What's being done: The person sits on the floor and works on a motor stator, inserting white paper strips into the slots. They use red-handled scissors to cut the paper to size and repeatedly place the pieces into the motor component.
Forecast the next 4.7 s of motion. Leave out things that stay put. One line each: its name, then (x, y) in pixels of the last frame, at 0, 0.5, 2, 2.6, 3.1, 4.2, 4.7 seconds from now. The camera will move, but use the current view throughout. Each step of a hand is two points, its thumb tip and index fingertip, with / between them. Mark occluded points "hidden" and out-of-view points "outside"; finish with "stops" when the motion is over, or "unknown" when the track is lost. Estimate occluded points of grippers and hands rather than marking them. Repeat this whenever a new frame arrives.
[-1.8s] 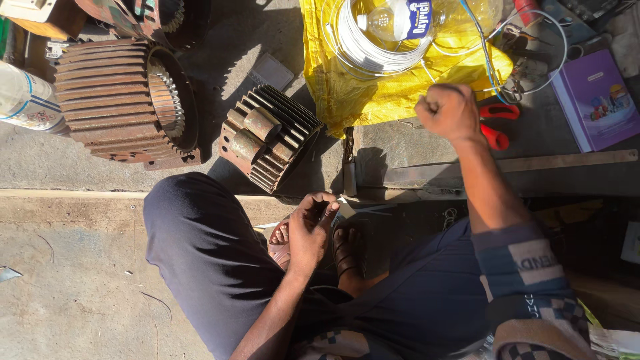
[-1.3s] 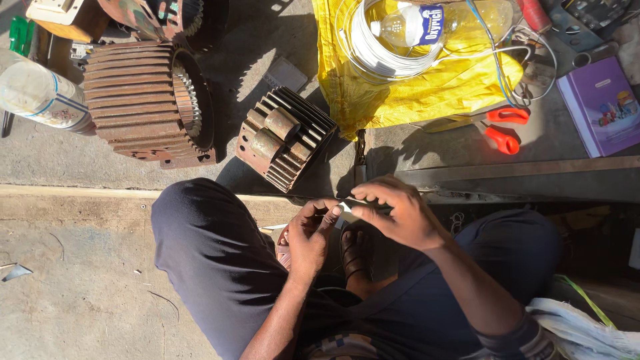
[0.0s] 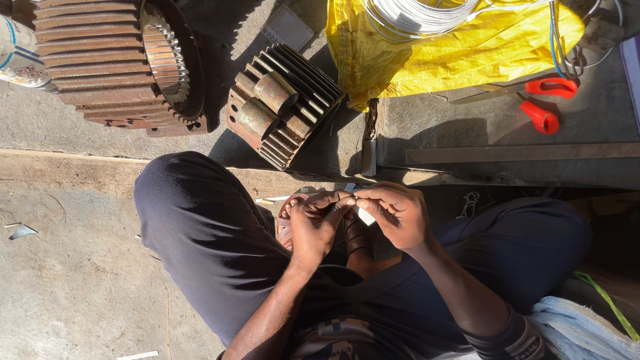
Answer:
white paper strip: (364, 214) (360, 203) (359, 209) (358, 209) (366, 201) (409, 120) (387, 126)
long steel ruler: (526, 153) (526, 153) (526, 153) (526, 153) (526, 153) (633, 126) (587, 115)
left hand: (351, 204)/(352, 196) (353, 205)/(355, 195) (356, 212)/(356, 205) (357, 218)/(357, 209) (361, 200)/(362, 194) (401, 171)/(405, 144) (414, 191)/(411, 135)
right hand: (362, 201)/(358, 193) (365, 198)/(363, 190) (365, 212)/(364, 204) (363, 213)/(361, 207) (376, 197)/(372, 192) (428, 123)/(430, 115) (426, 129)/(430, 121)

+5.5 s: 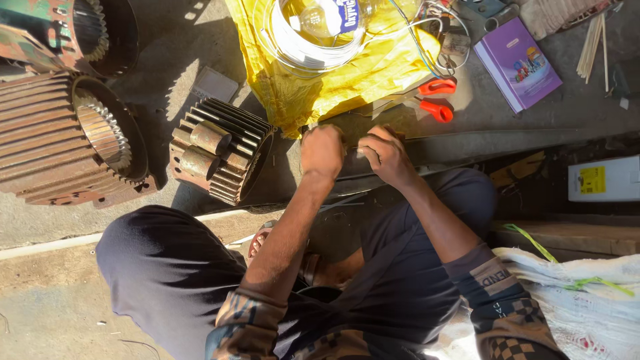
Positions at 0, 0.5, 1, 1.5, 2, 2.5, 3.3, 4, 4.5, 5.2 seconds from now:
white paper strip: hidden hidden hidden hidden hidden hidden (339, 174) (346, 170) (341, 186) (335, 155)
long steel ruler: (480, 137) (464, 126) (459, 119) (450, 133) (443, 130) (447, 139) (450, 141) (450, 141) (450, 141) (484, 126)
left hand: (337, 140)/(339, 139) (338, 119)/(337, 116) (337, 129)/(340, 125) (341, 144)/(342, 135) (346, 147)/(345, 135) (338, 140)/(341, 130) (331, 167)/(325, 165) (339, 180)/(341, 166) (339, 179)/(341, 171) (341, 158)/(348, 144)
right hand: (362, 148)/(362, 144) (366, 150)/(357, 143) (368, 160)/(354, 151) (363, 164)/(356, 157) (365, 158)/(351, 152) (362, 167)/(352, 161) (347, 183)/(344, 178) (352, 176)/(351, 168) (353, 180)/(353, 176) (370, 159)/(370, 153)

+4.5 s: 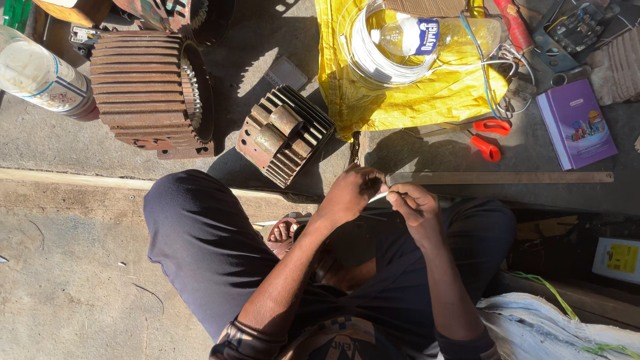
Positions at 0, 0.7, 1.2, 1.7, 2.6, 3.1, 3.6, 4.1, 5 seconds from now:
white paper strip: (378, 196) (378, 166) (378, 146) (367, 148) hidden hidden hidden hidden hidden
long steel ruler: (500, 178) (533, 172) (527, 156) (518, 155) (517, 174) (499, 162) (508, 163) (488, 176) (488, 176)
left hand: (379, 189)/(383, 182) (381, 170)/(390, 158) (396, 177)/(393, 157) (394, 177)/(387, 161) (387, 127)/(384, 126) (382, 134)/(380, 128) (388, 146)/(390, 132) (388, 180)/(382, 175) (360, 226)/(364, 215)
right hand: (390, 194)/(390, 190) (410, 177)/(412, 172) (403, 150)/(407, 142) (402, 154)/(411, 147) (405, 160)/(403, 155) (407, 163)/(396, 146) (400, 172)/(399, 155) (395, 193)/(404, 181) (351, 231)/(360, 223)

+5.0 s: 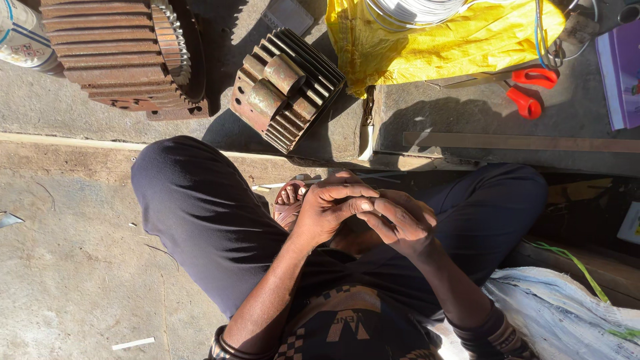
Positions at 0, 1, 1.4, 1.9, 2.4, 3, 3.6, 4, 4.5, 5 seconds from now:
left hand: (369, 205)/(374, 193) (312, 161)/(316, 154) (299, 166)/(253, 131) (299, 149)/(227, 80) (315, 145)/(243, 63) (297, 110)/(253, 49) (255, 72)/(256, 78) (252, 70)/(258, 78) (257, 74)/(261, 80) (264, 75)/(266, 79)
right hand: (359, 210)/(369, 202) (334, 118)/(333, 112) (333, 116)/(330, 114) (333, 129)/(320, 113) (332, 138)/(317, 124) (330, 135)/(330, 126) (322, 142)/(325, 131) (332, 139)/(328, 127) (329, 125)/(323, 114) (327, 125)/(325, 121)

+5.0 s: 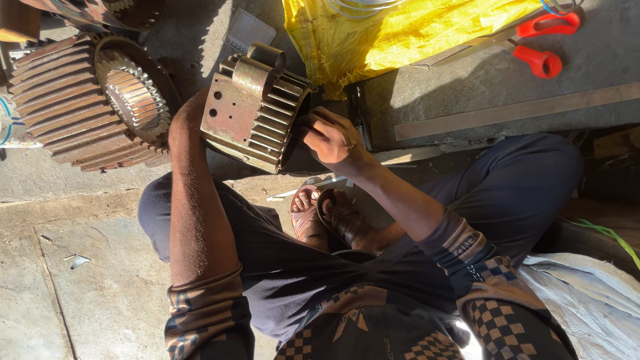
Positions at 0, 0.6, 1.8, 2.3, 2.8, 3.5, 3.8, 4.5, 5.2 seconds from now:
left hand: (236, 99)/(241, 101) (173, 93)/(162, 76) (207, 92)/(220, 99) (203, 92)/(217, 98) (208, 93)/(221, 100) stops
right hand: (312, 135)/(307, 133) (377, 171)/(375, 158) (298, 158)/(305, 135) (295, 143)/(298, 133) (311, 147)/(312, 137) (303, 144)/(308, 123) (303, 145)/(306, 125) (309, 147)/(312, 130) (301, 140)/(298, 130)

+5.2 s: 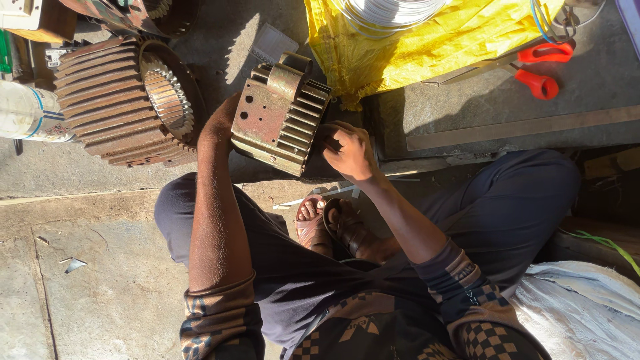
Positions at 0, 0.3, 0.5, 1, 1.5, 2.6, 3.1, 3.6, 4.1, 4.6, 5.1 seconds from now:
white paper strip: hidden hidden hidden hidden hidden hidden hidden hidden hidden (245, 74) (370, 186)
small finned motor stator: (281, 116) (284, 114) (287, 112) (284, 112) (283, 117) (280, 115) (276, 114) (279, 112) (284, 102) (304, 130) (304, 130)
red-handled scissors: (508, 63) (508, 63) (508, 63) (508, 63) (508, 63) (508, 63) (508, 63) (508, 63) (532, 43) (545, 72) (552, 150)
left hand: (237, 94)/(247, 100) (237, 96)/(247, 102) (236, 96)/(247, 101) (236, 97)/(248, 102) (236, 95)/(248, 101) (235, 96)/(247, 101) (238, 95)/(248, 100) (250, 103)/(258, 105) (254, 99)/(253, 88) (246, 100)/(240, 95) (367, 208)/(374, 179)
right hand: (322, 140)/(320, 130) (322, 137)/(326, 127) (314, 134)/(327, 122) (325, 129)/(331, 116) (319, 138)/(328, 114) (334, 125)/(330, 103) (332, 123)/(321, 100) (337, 139)/(347, 122) (552, 60)/(553, 47) (575, 99)/(569, 80) (528, 209)/(508, 181)

